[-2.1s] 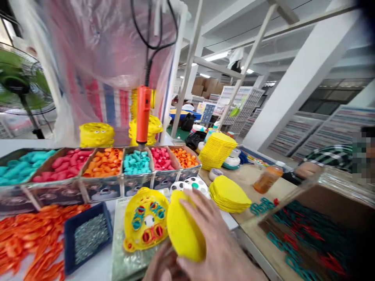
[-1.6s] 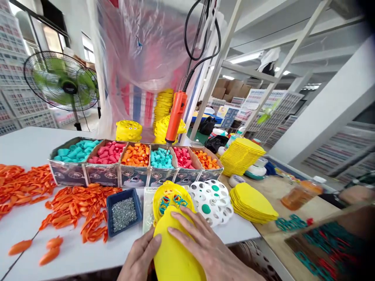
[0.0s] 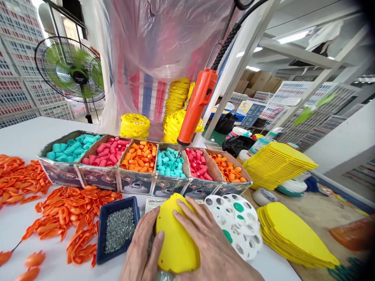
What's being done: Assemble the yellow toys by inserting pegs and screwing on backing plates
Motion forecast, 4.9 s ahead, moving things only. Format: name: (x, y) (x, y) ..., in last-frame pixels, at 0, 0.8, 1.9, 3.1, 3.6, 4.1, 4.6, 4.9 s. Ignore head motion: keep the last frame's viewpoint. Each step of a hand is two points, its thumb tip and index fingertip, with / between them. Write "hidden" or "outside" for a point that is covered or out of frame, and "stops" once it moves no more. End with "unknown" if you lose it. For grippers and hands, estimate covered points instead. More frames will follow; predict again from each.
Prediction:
left hand: (158, 240)/(157, 212) (172, 250)/(166, 208) (162, 233)/(158, 207) (132, 226)/(131, 232) (129, 227)/(129, 230) (131, 226)/(130, 235) (133, 222)/(130, 230) (137, 221)/(131, 229)
right hand: outside/(172, 214) (180, 267)/(176, 212) (180, 248)/(178, 208) (180, 249)/(178, 211) (181, 254)/(179, 213) (182, 255)/(180, 214) (184, 251)/(182, 211) (190, 233)/(187, 200)

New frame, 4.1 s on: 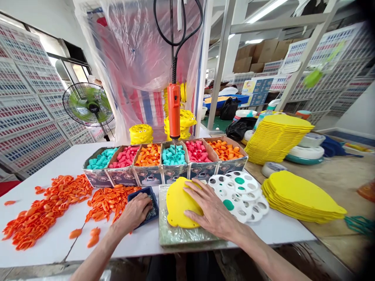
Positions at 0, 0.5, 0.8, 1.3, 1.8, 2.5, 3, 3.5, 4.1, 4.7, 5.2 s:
orange electric screwdriver: (174, 112) (174, 112) (174, 112) (170, 111) (168, 120) (175, 129) (174, 132) (176, 132) (181, 134) (184, 129) (181, 134)
left hand: (151, 205)/(152, 211) (150, 200)/(150, 206) (151, 196)/(150, 204) (163, 182)/(162, 190) (173, 195)/(173, 201) (177, 195)/(177, 201) (176, 201)/(178, 204) (177, 200)/(180, 205) (177, 193)/(179, 199) (176, 180)/(177, 183) (179, 181)/(180, 186)
right hand: (185, 212)/(183, 189) (186, 210)/(184, 187) (187, 197)/(184, 177) (166, 120)/(169, 112) (160, 135)/(162, 119) (166, 142)/(167, 124) (165, 144)/(166, 127) (166, 145)/(168, 125) (170, 146)/(171, 132) (175, 137)/(179, 131) (173, 142)/(177, 137)

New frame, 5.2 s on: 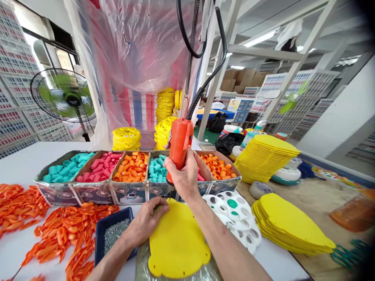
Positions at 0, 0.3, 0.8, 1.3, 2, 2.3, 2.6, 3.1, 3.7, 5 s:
orange electric screwdriver: (179, 151) (181, 151) (187, 144) (196, 145) (193, 152) (190, 152) (192, 153) (191, 152) (203, 152) (213, 166)
left hand: (168, 206)/(168, 212) (168, 205)/(168, 212) (166, 204)/(167, 208) (170, 215)/(172, 218) (172, 217)/(175, 220) (174, 218)/(176, 221) (174, 219)/(178, 222) (177, 219)/(181, 222) (181, 198)/(183, 204) (188, 200)/(191, 200)
right hand: (166, 158)/(171, 151) (165, 160)/(172, 152) (169, 154)/(175, 143) (174, 157)/(183, 140) (173, 163)/(179, 147) (172, 165)/(177, 150) (173, 164)/(180, 153) (173, 165)/(179, 149) (187, 164)/(193, 149) (195, 177)/(201, 166)

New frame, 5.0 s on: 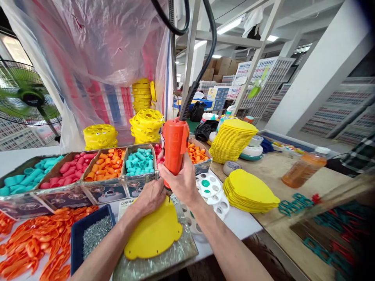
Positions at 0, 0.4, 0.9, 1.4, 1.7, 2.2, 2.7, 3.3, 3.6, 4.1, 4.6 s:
orange electric screwdriver: (174, 154) (175, 136) (174, 133) (174, 134) (175, 133) (177, 134) (172, 137) (172, 137) (170, 139) (171, 139) (188, 147)
left hand: (164, 188)/(167, 189) (162, 180)/(163, 185) (161, 206)/(162, 216) (159, 215)/(160, 217) (157, 217)/(159, 216) (159, 221)/(159, 215) (160, 222)/(159, 218) (160, 224)/(161, 220) (161, 224)/(162, 220) (162, 219)/(161, 209) (168, 210)/(171, 212)
right hand: (159, 166)/(163, 155) (158, 153)/(163, 137) (149, 150)/(157, 126) (149, 150)/(156, 127) (153, 151)/(160, 127) (153, 151)/(161, 127) (146, 154)/(155, 130) (145, 152)/(155, 130) (144, 155)/(153, 129) (147, 154)/(155, 131) (164, 165)/(171, 140)

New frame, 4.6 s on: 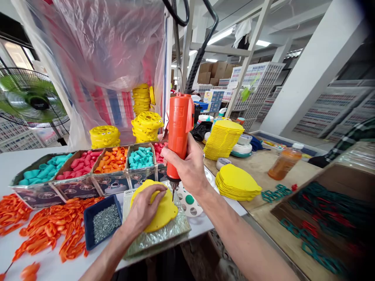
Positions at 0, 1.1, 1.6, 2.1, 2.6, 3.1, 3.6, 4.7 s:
orange electric screwdriver: (178, 138) (185, 159) (182, 161) (184, 163) (187, 136) (175, 143) (175, 146) (156, 172)
left hand: (165, 192)/(168, 194) (174, 196)/(180, 201) (174, 198)/(180, 201) (176, 199)/(183, 196) (172, 191)/(175, 195) (172, 210)/(171, 215) (171, 211)/(172, 217) (156, 211)/(159, 201)
right hand: (162, 150)/(167, 133) (169, 171)/(174, 162) (167, 174)/(172, 165) (167, 176)/(170, 168) (169, 152)/(176, 133) (157, 157)/(164, 138) (158, 159)/(165, 142) (140, 191)/(144, 172)

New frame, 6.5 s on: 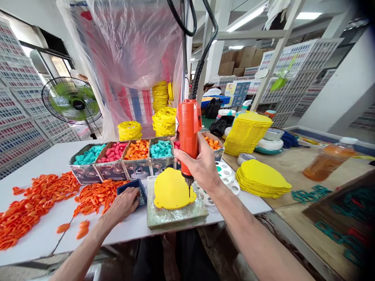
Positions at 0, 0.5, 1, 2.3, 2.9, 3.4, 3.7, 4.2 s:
orange electric screwdriver: (189, 138) (188, 138) (182, 136) (164, 144) (157, 134) (157, 142) (154, 141) (165, 133)
left hand: (137, 198)/(139, 199) (139, 196)/(139, 201) (140, 193)/(143, 194) (165, 205)/(167, 208) (163, 192)/(158, 178) (163, 193)/(158, 180) (161, 191)/(157, 180) (139, 202)/(142, 205)
right hand: (175, 152)/(178, 137) (175, 151)/(178, 137) (170, 149)/(173, 135) (149, 155)/(154, 142) (146, 142)/(152, 135) (146, 150)/(152, 142) (144, 150)/(149, 141) (153, 143)/(159, 133)

